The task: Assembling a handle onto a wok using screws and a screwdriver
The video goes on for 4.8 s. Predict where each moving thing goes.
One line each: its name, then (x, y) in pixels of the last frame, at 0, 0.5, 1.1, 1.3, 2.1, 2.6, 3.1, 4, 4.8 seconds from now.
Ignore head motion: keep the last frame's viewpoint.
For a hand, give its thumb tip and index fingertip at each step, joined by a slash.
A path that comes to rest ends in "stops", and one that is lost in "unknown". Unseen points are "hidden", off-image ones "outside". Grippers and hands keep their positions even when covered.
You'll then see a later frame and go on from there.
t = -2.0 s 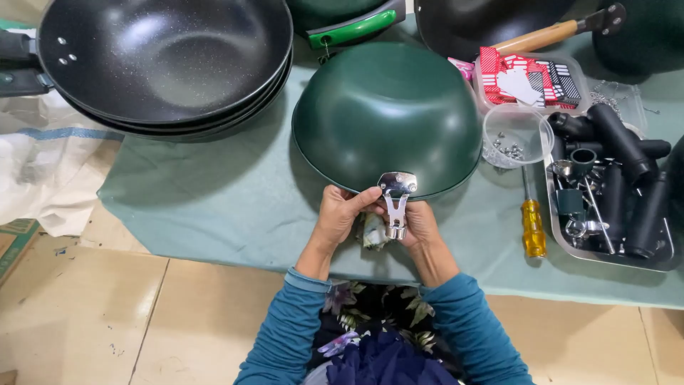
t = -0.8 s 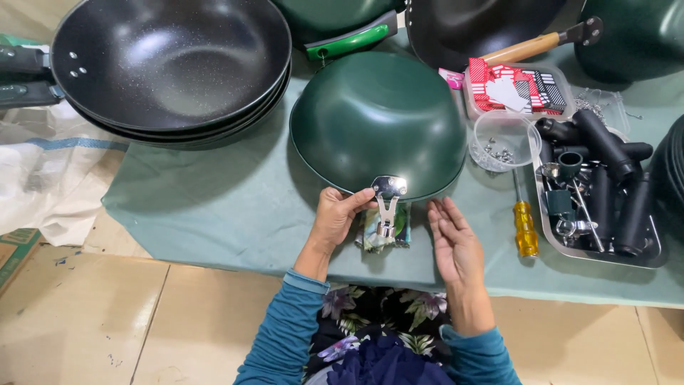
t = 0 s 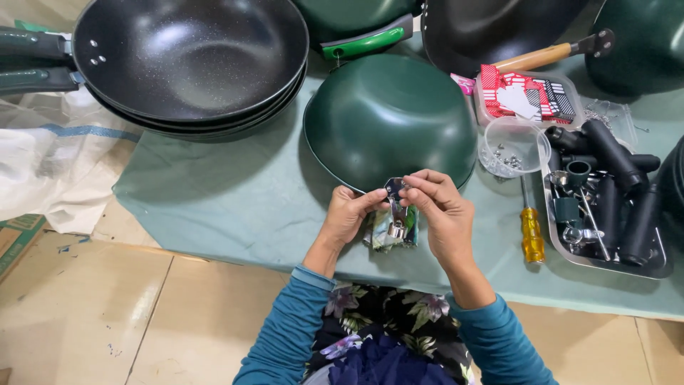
chrome handle bracket: (398, 205) (399, 206) (399, 204) (399, 204) (400, 203) (397, 216) stops
right hand: (411, 191)/(413, 177) (428, 195)/(430, 177) (538, 147)/(522, 139) (508, 150)/(505, 145) (498, 140)/(502, 133) (393, 189)/(392, 186) (387, 190)/(389, 192) stops

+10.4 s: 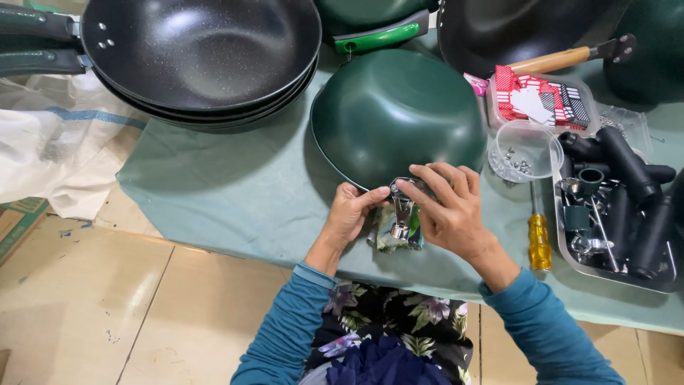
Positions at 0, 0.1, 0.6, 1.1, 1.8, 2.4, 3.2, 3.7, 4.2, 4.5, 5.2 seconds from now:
green wok with black speckled interior: (399, 122) (398, 122) (400, 125) (398, 124) (402, 130) (422, 139) (459, 156) (409, 105) (390, 136) (417, 189) (422, 200)
chrome handle bracket: (402, 207) (402, 208) (402, 209) (399, 218) (401, 207) (404, 213) (324, 194) (243, 127) (248, 132) (285, 146) (292, 149)
green patterned folded cloth: (397, 232) (397, 232) (397, 232) (397, 232) (397, 232) (397, 232) (397, 232) (409, 207) (528, 208) (583, 253) (583, 253)
left hand: (386, 193)/(385, 181) (387, 193)/(386, 181) (388, 193)/(386, 182) (388, 194)/(386, 185) (384, 194)/(382, 184) (365, 209)/(332, 168) (356, 180)/(333, 142) (294, 148)/(300, 146) (306, 176)/(302, 172) (320, 190)/(318, 198) (423, 329)/(443, 331)
right hand: (426, 194)/(403, 193) (425, 192)/(404, 199) (413, 191)/(398, 186) (391, 190)/(394, 190) (441, 217)/(435, 215) (462, 200)/(456, 210) (475, 195)/(484, 177) (385, 234)/(384, 198) (505, 229)/(503, 202) (505, 233)/(505, 212) (526, 260)/(534, 245)

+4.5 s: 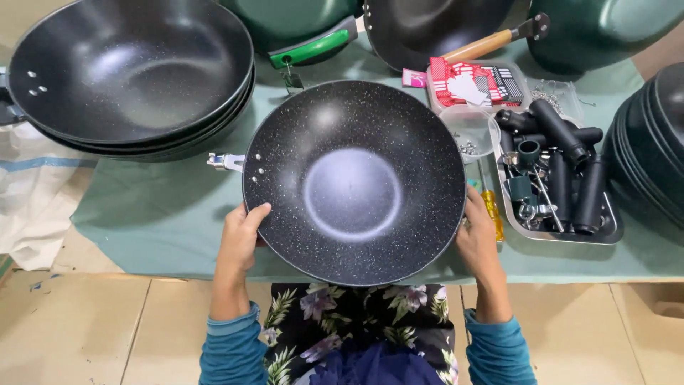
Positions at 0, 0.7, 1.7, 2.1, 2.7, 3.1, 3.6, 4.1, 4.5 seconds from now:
green wok with black speckled interior: (354, 183) (358, 192) (358, 192) (358, 192) (373, 189) (373, 181) stops
yellow-handled screwdriver: (491, 203) (488, 202) (516, 256) (402, 205) (334, 146) stops
left hand: (270, 199)/(271, 207) (381, 315)/(403, 313) (486, 309)/(515, 277) (273, 257)/(286, 265) (258, 156)/(259, 145) (256, 162)/(261, 151) stops
right hand: (449, 211)/(446, 191) (477, 234)/(481, 218) (550, 306)/(550, 275) (453, 226)/(440, 204) (372, 142)/(361, 133) (371, 139)/(360, 133) (374, 150)/(362, 131) (371, 144)/(370, 139) (374, 148)/(369, 125)

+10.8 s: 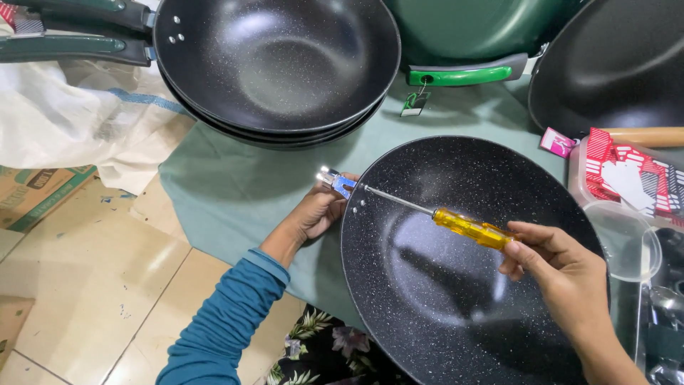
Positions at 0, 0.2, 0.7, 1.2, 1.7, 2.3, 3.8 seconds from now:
left hand: (353, 195)/(359, 182) (355, 195)/(361, 182) (353, 194)/(360, 181) (353, 195)/(361, 182) (353, 194)/(359, 182) (350, 198)/(357, 181) (348, 205)/(339, 190)

